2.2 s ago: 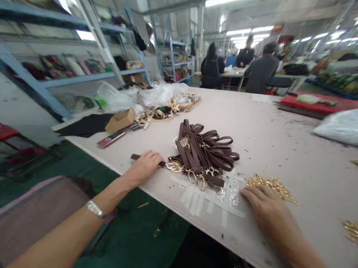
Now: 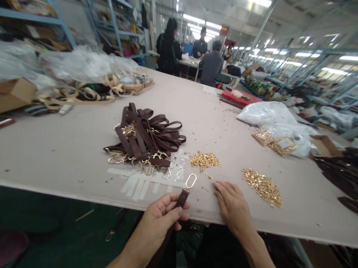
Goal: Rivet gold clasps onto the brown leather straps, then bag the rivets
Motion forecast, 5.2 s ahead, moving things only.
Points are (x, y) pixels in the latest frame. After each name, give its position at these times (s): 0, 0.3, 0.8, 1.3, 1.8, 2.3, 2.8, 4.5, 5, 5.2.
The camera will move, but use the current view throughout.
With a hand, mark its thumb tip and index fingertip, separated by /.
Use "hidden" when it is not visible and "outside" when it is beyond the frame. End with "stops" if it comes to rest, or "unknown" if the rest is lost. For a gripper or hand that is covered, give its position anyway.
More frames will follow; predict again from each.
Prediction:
brown leather strap with gold clasp: (181, 202) (186, 203) (190, 211) (192, 218) (195, 219) (194, 212) (192, 203) hidden hidden hidden
brown leather strap with gold clasp: hidden hidden hidden hidden hidden hidden hidden (126, 147) (115, 154) (120, 156)
small gold rivet: (205, 192) (202, 202) hidden hidden hidden hidden hidden hidden hidden hidden
left hand: (184, 208)/(186, 199) (192, 209)/(194, 198) (194, 219)/(200, 200) (194, 227)/(199, 208) (198, 226)/(198, 206) (201, 220)/(202, 208) (198, 211)/(198, 206) (126, 154)/(134, 148) (117, 158)/(127, 153) (119, 163)/(127, 153)
right hand: (219, 193)/(214, 185) (203, 204)/(202, 202) (196, 213)/(195, 212) (198, 221)/(200, 220) (229, 198)/(231, 196) (245, 177)/(242, 174) (212, 202)/(213, 199) (233, 221)/(228, 208) (197, 189)/(194, 179) (202, 192)/(200, 185)

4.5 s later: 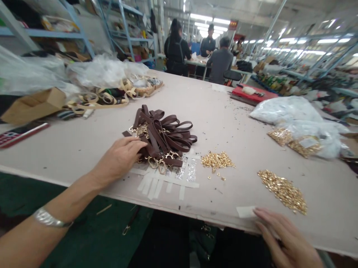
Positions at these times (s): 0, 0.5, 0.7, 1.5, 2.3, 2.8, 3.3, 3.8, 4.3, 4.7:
brown leather strap with gold clasp: (140, 147) (131, 153) (135, 155) (191, 213) (202, 216) (199, 214) (196, 211) (200, 204) (196, 215) (204, 224)
left hand: (140, 154)/(147, 147) (133, 157)/(141, 153) (134, 162)/(142, 152) (195, 211)/(203, 205) (198, 225)/(200, 208) unknown
right hand: (249, 225)/(243, 210) (209, 190)/(206, 179) (215, 193)/(213, 185) (198, 218)/(197, 217) (203, 219)/(211, 220) (259, 178)/(254, 173) (262, 172)/(257, 170) (213, 209)/(212, 206) (209, 220)/(207, 228) (212, 224)/(218, 213)

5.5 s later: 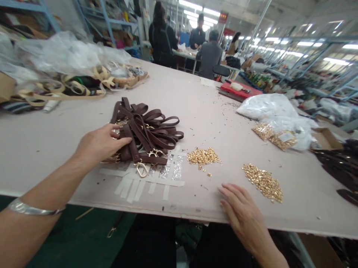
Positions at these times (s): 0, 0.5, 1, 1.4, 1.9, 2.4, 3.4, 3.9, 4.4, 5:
brown leather strap with gold clasp: (124, 140) (94, 150) (113, 196) (165, 244) (169, 245) (183, 230) (193, 234) (193, 232) (197, 226) (193, 225)
small gold rivet: hidden (207, 176) (202, 198) (196, 225) (198, 229) (195, 235) hidden hidden hidden hidden
left hand: (128, 137)/(118, 130) (100, 141)/(108, 133) (125, 179)/(136, 177) (168, 217)/(180, 244) (178, 218)/(191, 223) (192, 239)/(196, 224) (194, 245)/(199, 222) (196, 240)/(206, 222) (194, 234)/(200, 214) (199, 234)/(199, 224)
right hand: (225, 202)/(219, 190) (213, 189)/(211, 179) (202, 212)/(201, 207) (200, 226)/(199, 226) (201, 231)/(197, 230) (198, 237)/(196, 234) (198, 233)/(200, 238) (199, 235)/(202, 236) (220, 218)/(222, 216) (245, 191)/(242, 190)

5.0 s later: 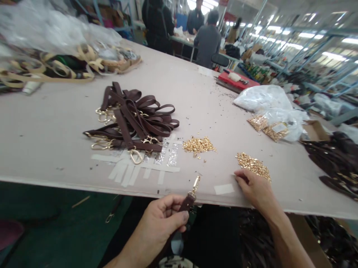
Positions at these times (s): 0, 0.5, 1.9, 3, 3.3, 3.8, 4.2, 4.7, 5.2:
brown leather strap with gold clasp: (124, 130) (124, 130) (115, 134) (171, 186) (172, 194) (177, 203) (177, 198) (179, 191) (179, 189)
left hand: (191, 214)/(191, 206) (190, 209)/(191, 205) (123, 146)/(133, 141) (177, 191)/(180, 181) (178, 197)/(184, 185) (181, 210)/(185, 195) (175, 198)/(179, 192) (186, 196)/(186, 189) (186, 193)/(187, 189)
right hand: (236, 178)/(234, 176) (192, 209)/(191, 212) (231, 199)/(231, 190) (182, 189)/(181, 188) (177, 197)/(177, 198) (181, 205)/(188, 204) (235, 165)/(232, 162) (235, 158)/(233, 156) (190, 194)/(188, 193)

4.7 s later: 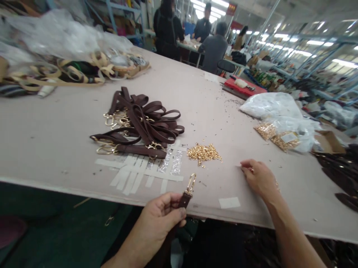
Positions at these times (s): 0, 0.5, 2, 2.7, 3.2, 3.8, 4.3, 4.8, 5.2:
brown leather strap with gold clasp: (141, 151) (141, 151) (141, 162) (122, 198) (168, 207) (169, 219) (185, 212) (184, 214) (184, 211)
left hand: (190, 210)/(190, 201) (190, 207)/(191, 201) (135, 158)/(135, 155) (130, 189)/(129, 174) (174, 212)/(183, 194) (176, 224)/(185, 203) (184, 217)/(185, 202) (193, 223)/(189, 210) (194, 217)/(191, 208)
right hand: (242, 168)/(239, 165) (194, 208)/(192, 207) (250, 219)/(250, 208) (201, 180)/(201, 177) (177, 210)/(178, 206) (177, 224)/(182, 223) (226, 200)/(227, 198) (251, 179)/(246, 175) (251, 180)/(246, 178)

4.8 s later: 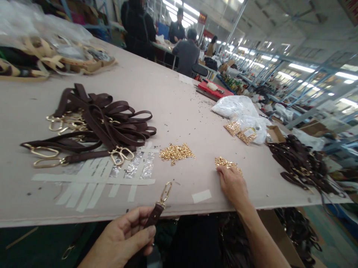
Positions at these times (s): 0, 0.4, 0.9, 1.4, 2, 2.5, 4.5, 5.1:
brown leather strap with gold clasp: (153, 219) (154, 215) (156, 210) (151, 213) (198, 220) hidden hidden hidden
brown leather strap with gold clasp: (87, 156) (87, 156) (87, 156) (87, 156) (87, 156) (85, 157) (78, 215) (151, 220)
left hand: (162, 226)/(160, 213) (164, 219)/(163, 211) (162, 216)/(164, 209) (157, 219)/(161, 214) (140, 201)/(145, 190) (74, 162)/(74, 154) (62, 181)/(78, 159) (159, 230)/(161, 216)
right hand: (222, 172)/(217, 170) (221, 173)/(218, 172) (196, 193)/(197, 191) (165, 218)/(161, 224) (194, 219)/(199, 205) unknown

